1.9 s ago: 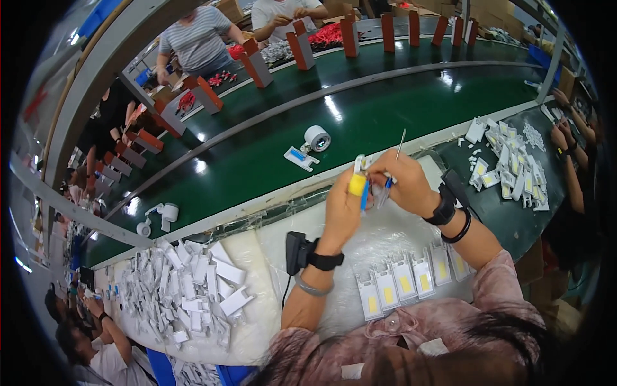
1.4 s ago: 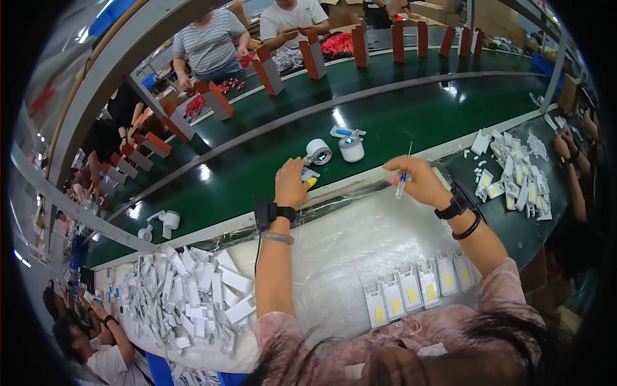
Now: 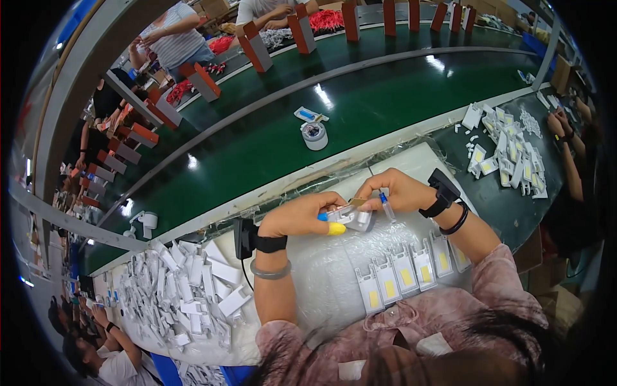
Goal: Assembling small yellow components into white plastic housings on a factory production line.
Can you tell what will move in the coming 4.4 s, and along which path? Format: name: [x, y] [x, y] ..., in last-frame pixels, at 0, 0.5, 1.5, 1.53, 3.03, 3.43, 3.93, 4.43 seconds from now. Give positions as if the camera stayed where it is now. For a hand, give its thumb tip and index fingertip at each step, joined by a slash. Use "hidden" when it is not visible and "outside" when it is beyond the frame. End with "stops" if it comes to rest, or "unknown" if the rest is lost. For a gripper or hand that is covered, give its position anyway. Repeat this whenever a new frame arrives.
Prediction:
blue-handled screwdriver: [384, 199] [391, 188] [411, 181] [411, 182] [418, 197] stops
white lamp assembly with round base and blue battery: [347, 217] [353, 197] [365, 174] [365, 174] [387, 183] stops
left hand: [341, 234]/[347, 210] [341, 196]/[337, 172] [361, 177]/[365, 158] [362, 178]/[367, 158] [383, 194]/[385, 166] [384, 196]/[383, 171] [383, 195]/[384, 172] [381, 195]/[387, 174]
right hand: [365, 212]/[360, 204] [371, 201]/[368, 206] [390, 171]/[392, 161] [391, 171]/[392, 162] [399, 189]/[396, 183] stops

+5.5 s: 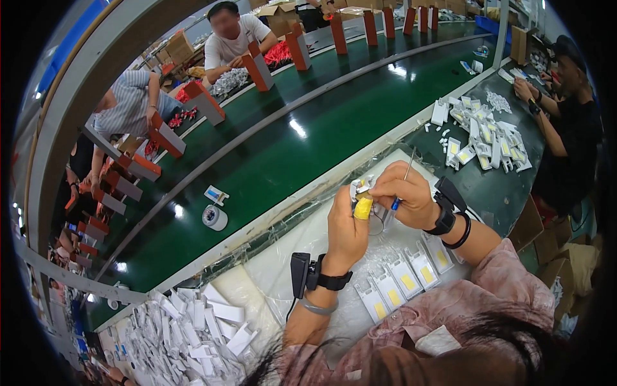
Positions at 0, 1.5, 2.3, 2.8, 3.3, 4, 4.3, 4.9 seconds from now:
blue-handled screwdriver: [396, 204] hidden hidden [464, 160] [440, 166] stops
white lamp assembly with round base and blue battery: [365, 195] [195, 221] stops
left hand: [364, 198]/[362, 186] [274, 194]/[279, 190] [279, 194]/[285, 188] [293, 202]/[295, 204] [289, 202]/[291, 202] [291, 202]/[294, 200] stops
right hand: [377, 197]/[375, 192] [516, 349]/[511, 346] [535, 350]/[522, 342] [449, 151]/[456, 165] [436, 165]/[437, 159] [448, 164]/[443, 159] [452, 161]/[447, 157] [446, 164]/[443, 160]

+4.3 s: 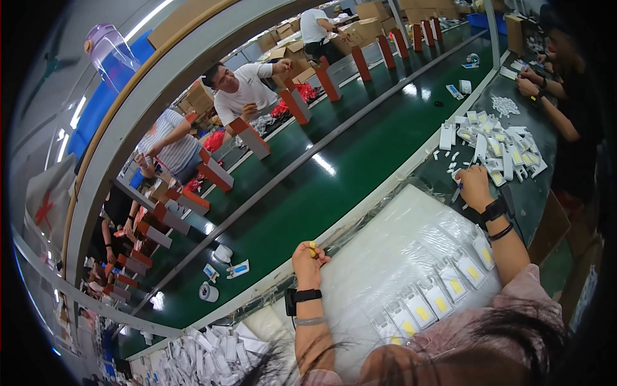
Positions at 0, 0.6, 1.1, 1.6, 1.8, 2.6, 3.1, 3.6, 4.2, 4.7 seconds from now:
blue-handled screwdriver: [459, 188] [456, 190] [455, 189] [465, 186] [463, 184] [455, 195] hidden hidden hidden [389, 239]
left hand: [312, 248]/[314, 246] [313, 251]/[316, 246] [304, 247]/[309, 245] [316, 245]/[320, 242] [313, 249]/[317, 244] [346, 250]/[343, 231] [319, 245]/[317, 238] [303, 247]/[308, 239] [310, 246]/[314, 238] [311, 245]/[314, 238]
right hand: [465, 184]/[459, 181] [459, 189]/[456, 186] [456, 187]/[455, 184] [470, 184]/[467, 181] [467, 180]/[464, 178] [451, 194]/[447, 186] [383, 270]/[373, 267] [369, 286]/[370, 277] [386, 268]/[386, 264] [383, 246]/[391, 238]

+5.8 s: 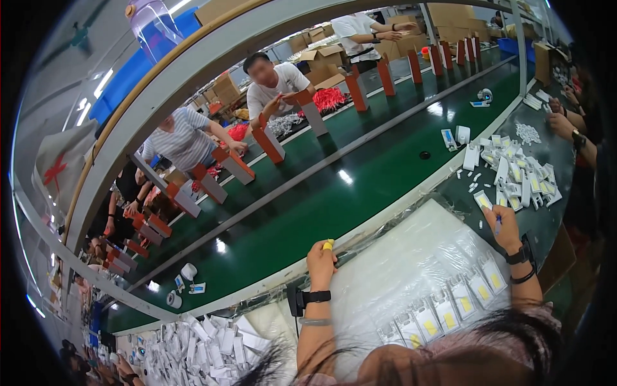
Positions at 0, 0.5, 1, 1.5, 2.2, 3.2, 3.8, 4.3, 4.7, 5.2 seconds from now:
blue-handled screwdriver: [498, 221] [496, 222] hidden [479, 234] [478, 230] [479, 229] [508, 204] [507, 214] [507, 212] [505, 209]
left hand: [327, 248]/[331, 242] [327, 248]/[331, 241] [326, 248]/[335, 239] [326, 250]/[335, 245] [324, 248]/[334, 244] [321, 250]/[329, 244] [341, 230]/[343, 230] [457, 180]/[450, 177] [447, 189]/[447, 185] [427, 198]/[423, 198]
right hand: [486, 210]/[495, 225] [483, 214]/[493, 228] [568, 194]/[566, 198] [466, 230]/[476, 236] [463, 234]/[474, 238] [468, 228]/[474, 237] [499, 186]/[496, 193] [500, 191]/[497, 200] stops

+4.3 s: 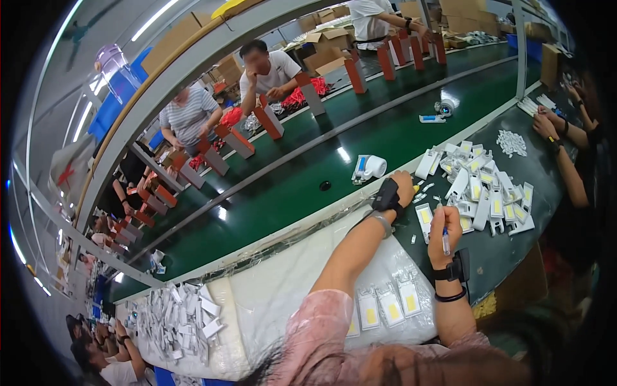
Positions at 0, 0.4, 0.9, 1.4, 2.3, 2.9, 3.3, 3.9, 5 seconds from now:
blue-handled screwdriver: [444, 234] [443, 233] [440, 229] [435, 226] [375, 291] [361, 300] [362, 301] [365, 308] [374, 282]
left hand: [412, 185]/[404, 180] [401, 192]/[403, 187] [362, 203]/[357, 202] [335, 298]/[336, 292] [346, 313]/[349, 305] [347, 312]/[350, 300] [346, 313]/[348, 304] [351, 320]/[351, 310] [355, 330]/[351, 308]
right hand: [439, 209]/[436, 216] [435, 208]/[434, 213] [430, 207]/[429, 214] [424, 207]/[423, 214] [363, 310]/[363, 289] [360, 328]/[352, 296] [363, 327]/[352, 294] [363, 328]/[353, 297] [359, 287]/[363, 294]

